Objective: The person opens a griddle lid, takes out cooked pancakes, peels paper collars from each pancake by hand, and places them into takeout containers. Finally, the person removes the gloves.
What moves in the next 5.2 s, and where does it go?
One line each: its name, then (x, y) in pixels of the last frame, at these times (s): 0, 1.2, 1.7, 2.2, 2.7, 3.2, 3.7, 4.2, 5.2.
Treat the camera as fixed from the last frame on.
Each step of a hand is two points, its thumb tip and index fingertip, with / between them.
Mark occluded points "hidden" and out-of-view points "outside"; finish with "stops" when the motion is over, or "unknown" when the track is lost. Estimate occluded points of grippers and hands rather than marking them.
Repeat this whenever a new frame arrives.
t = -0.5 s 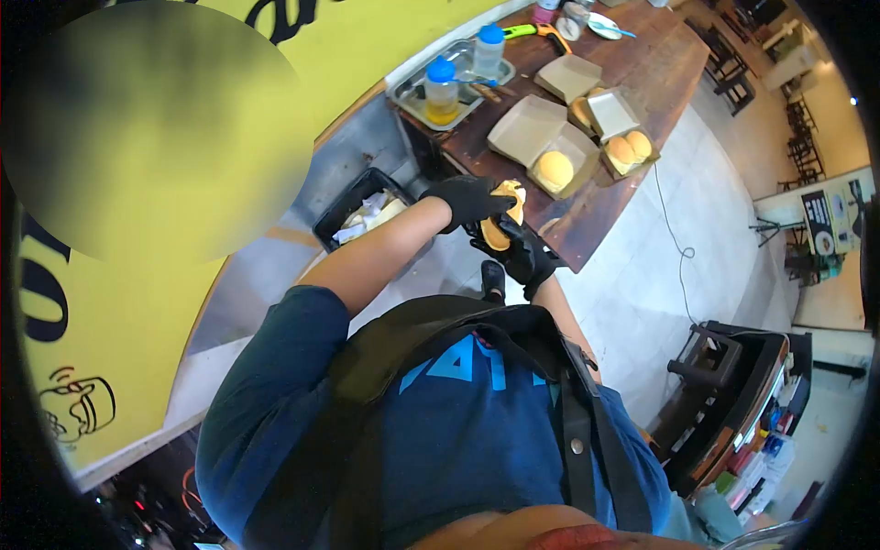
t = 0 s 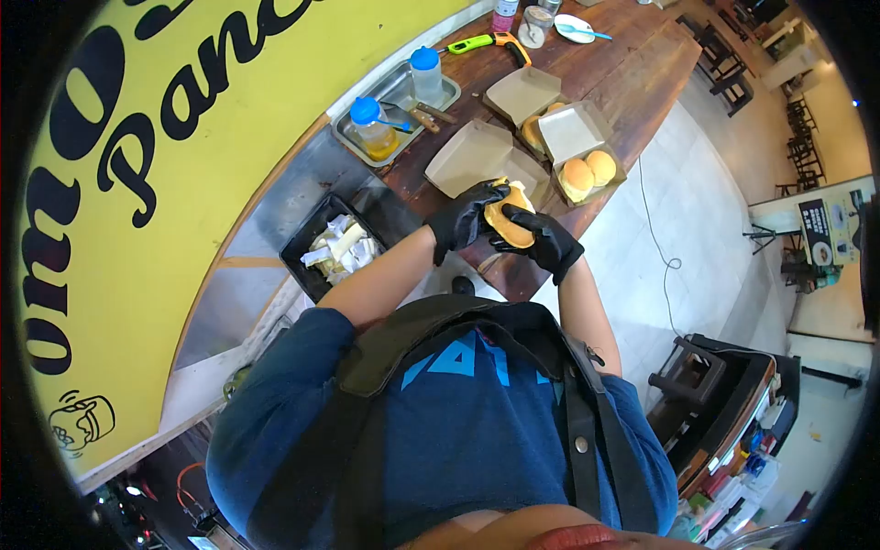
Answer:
round filled pancake: (510, 216) (513, 177) (522, 179) stops
black rubber glove: hidden hidden hidden hidden hidden (523, 191) (596, 139) (597, 92) (488, 260)
black rubber glove: hidden hidden hidden hidden hidden hidden (527, 175) (549, 139) (511, 250)
left hand: (501, 189)/(515, 188) (428, 191)/(436, 202) (448, 179)/(453, 190) (466, 199)/(470, 195) (368, 219)/(387, 212) (390, 153)/(415, 135) (517, 189)/(533, 187) (519, 168)/(523, 146) (487, 248)/(503, 240)
right hand: (513, 210)/(498, 211) (509, 168)/(519, 168) (544, 169)/(553, 166) (510, 226)/(508, 190) (459, 290)/(445, 267) (508, 185)/(500, 172) (587, 121)/(586, 121) (581, 86)/(567, 89) (526, 234)/(529, 223)

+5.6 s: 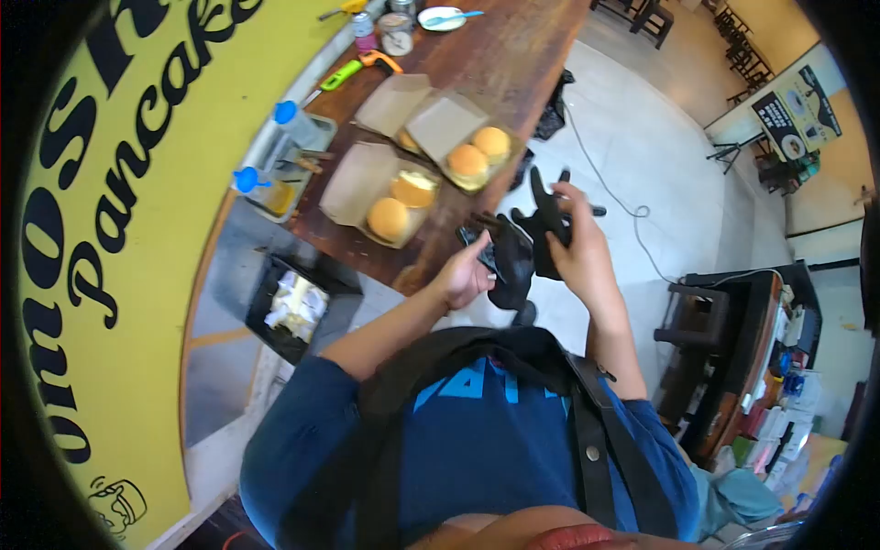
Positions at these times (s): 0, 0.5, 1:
black rubber glove: (506, 261) (619, 203) (583, 95)
black rubber glove: (550, 227) (613, 186) (583, 92)
left hand: (484, 230)/(512, 238) (619, 181)/(614, 180) (576, 98)/(574, 109)
right hand: (553, 239)/(554, 193) (634, 224)/(648, 175) (601, 94)/(594, 93)

